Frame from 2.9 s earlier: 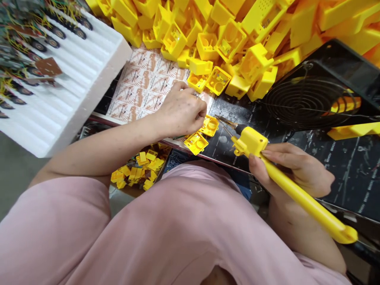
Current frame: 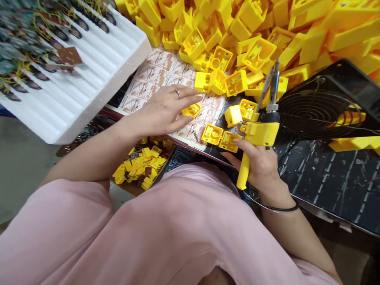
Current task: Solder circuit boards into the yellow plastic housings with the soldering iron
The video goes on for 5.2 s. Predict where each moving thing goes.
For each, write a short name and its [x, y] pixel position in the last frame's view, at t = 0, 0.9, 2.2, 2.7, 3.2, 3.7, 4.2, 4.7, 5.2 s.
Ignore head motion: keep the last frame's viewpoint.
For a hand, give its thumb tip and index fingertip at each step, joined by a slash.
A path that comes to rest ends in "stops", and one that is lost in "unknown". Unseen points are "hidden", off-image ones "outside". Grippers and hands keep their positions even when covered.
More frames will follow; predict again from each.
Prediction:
yellow soldering iron: [256, 135] [248, 128] [237, 115] [242, 129] [246, 143] [250, 158] [237, 155] [281, 132] [250, 102]
yellow plastic housing: [191, 110] [205, 129] stops
yellow plastic housing: [230, 142] [228, 142] [230, 143] [240, 143] stops
small wired circuit board: hidden hidden hidden [180, 125] [186, 132] [189, 138] [189, 138] [190, 138] [190, 134]
left hand: [196, 121]/[205, 100] [139, 84]/[146, 68] [175, 103]/[173, 94] [178, 112]/[173, 107] [190, 120]/[190, 120] [194, 124]/[193, 126] [197, 121]/[196, 123] [196, 120]/[195, 124] [181, 102]/[180, 104]
right hand: [224, 150]/[229, 137] [219, 141]/[223, 126] [213, 142]/[217, 127] unknown

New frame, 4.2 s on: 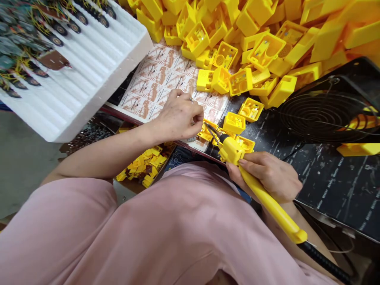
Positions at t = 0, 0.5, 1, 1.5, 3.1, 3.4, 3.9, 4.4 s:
yellow soldering iron: [239, 158] [287, 137] [255, 104] [268, 128] [265, 167] [242, 167] [229, 166] [248, 162]
small wired circuit board: [190, 139] [191, 139] [190, 134] [186, 129] hidden hidden hidden hidden
left hand: [199, 121]/[197, 124] [198, 121]/[196, 124] [182, 102]/[181, 103] [187, 114]/[187, 115] [194, 126]/[194, 128] stops
right hand: [229, 162]/[239, 168] [248, 150]/[255, 131] [240, 123]/[230, 115] [239, 144]/[241, 140] [260, 175]/[278, 156] [232, 173]/[243, 165] [226, 177]/[231, 179] [238, 169]/[247, 167]

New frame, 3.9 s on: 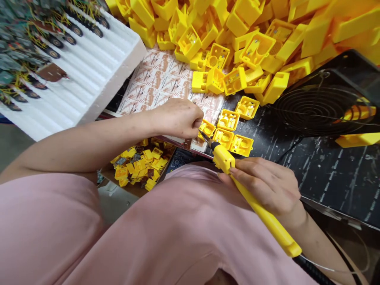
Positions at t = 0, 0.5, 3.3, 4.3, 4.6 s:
yellow soldering iron: [229, 165] [247, 160] [247, 124] [283, 150] [289, 154]
small brown-backed circuit board: [52, 73] [52, 73] [143, 53] [193, 132] hidden
left hand: [194, 129]/[192, 128] [194, 129]/[192, 129] [134, 42]/[149, 46] [204, 115]/[204, 117] [204, 127]/[203, 131]
right hand: [227, 176]/[231, 178] [238, 168]/[246, 165] [222, 146]/[226, 135] [256, 168]/[260, 159] [274, 168]/[303, 141]

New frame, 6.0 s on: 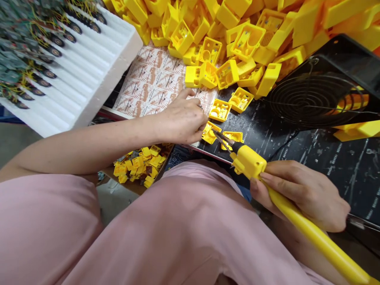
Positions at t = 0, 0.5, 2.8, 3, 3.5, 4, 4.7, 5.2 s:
yellow soldering iron: [254, 166] [254, 160] [262, 127] [264, 123] [269, 125] [246, 116] [243, 119] [257, 121]
yellow plastic housing: [220, 110] [220, 110] [220, 110] [222, 109] [208, 125] [215, 134] stops
yellow plastic housing: [208, 74] [208, 74] [208, 74] [208, 74] [208, 74] [209, 76] [194, 126] [196, 134]
left hand: [198, 129]/[193, 132] [201, 124]/[197, 131] [147, 130]/[155, 118] [224, 116]/[217, 97] [206, 136]/[213, 113] [208, 89]/[217, 62] [203, 136]/[203, 107] [79, 65]/[84, 59]
right hand: [252, 173]/[254, 179] [249, 165]/[261, 154] [227, 154]/[235, 138] [228, 148]/[236, 133] [231, 149]/[242, 130] [216, 144]/[223, 126] [219, 142]/[223, 121] [226, 144]/[235, 125]

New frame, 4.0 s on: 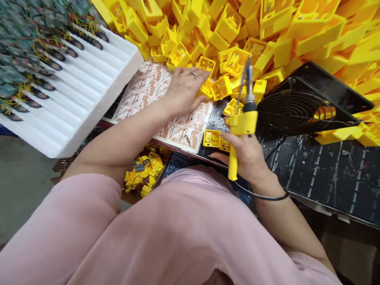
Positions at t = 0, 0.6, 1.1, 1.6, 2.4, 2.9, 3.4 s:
yellow soldering iron: [241, 125] [238, 128] [251, 129] [239, 125] [229, 125] [255, 150] hidden
yellow plastic housing: [226, 144] [229, 145] [236, 147] [230, 146] [227, 145] [236, 143] [236, 143]
yellow plastic housing: [205, 89] [194, 134] [196, 142] stops
small wired circuit board: hidden hidden hidden [76, 40] [162, 131] [171, 143] [181, 157]
left hand: [205, 100]/[212, 77] [202, 144]/[201, 116] [83, 79]/[87, 73] [89, 31]/[104, 35] [169, 133]/[164, 125] [180, 131]/[183, 135] [188, 141]/[188, 144]
right hand: [215, 151]/[221, 135] [217, 148]/[221, 130] [224, 150]/[232, 134] [213, 148]/[215, 132] [207, 150]/[206, 136] [238, 168]/[248, 143] unknown

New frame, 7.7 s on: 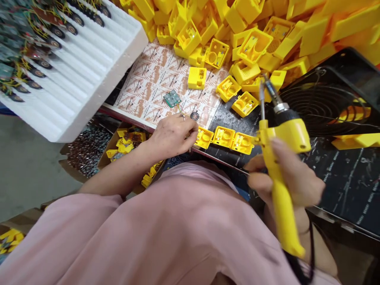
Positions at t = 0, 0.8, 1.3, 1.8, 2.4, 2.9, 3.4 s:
yellow soldering iron: [281, 144] [239, 99] [256, 121] [272, 151] [242, 151] [262, 150] [258, 150]
yellow plastic housing: [243, 143] [239, 141] [236, 139] [243, 141] stops
yellow plastic housing: [224, 137] [212, 118] [207, 124] stops
small green circuit board: [172, 98] [173, 114] [173, 124] hidden hidden hidden hidden
left hand: [193, 129]/[192, 132] [176, 107]/[177, 110] [181, 114]/[186, 114] [191, 121]/[192, 121] [196, 118]/[196, 118] stops
right hand: [245, 158]/[249, 142] [213, 130]/[210, 111] [223, 137]/[226, 134] [277, 170]/[294, 131] [231, 156]/[243, 158] [244, 157]/[255, 160] [246, 157]/[274, 142]

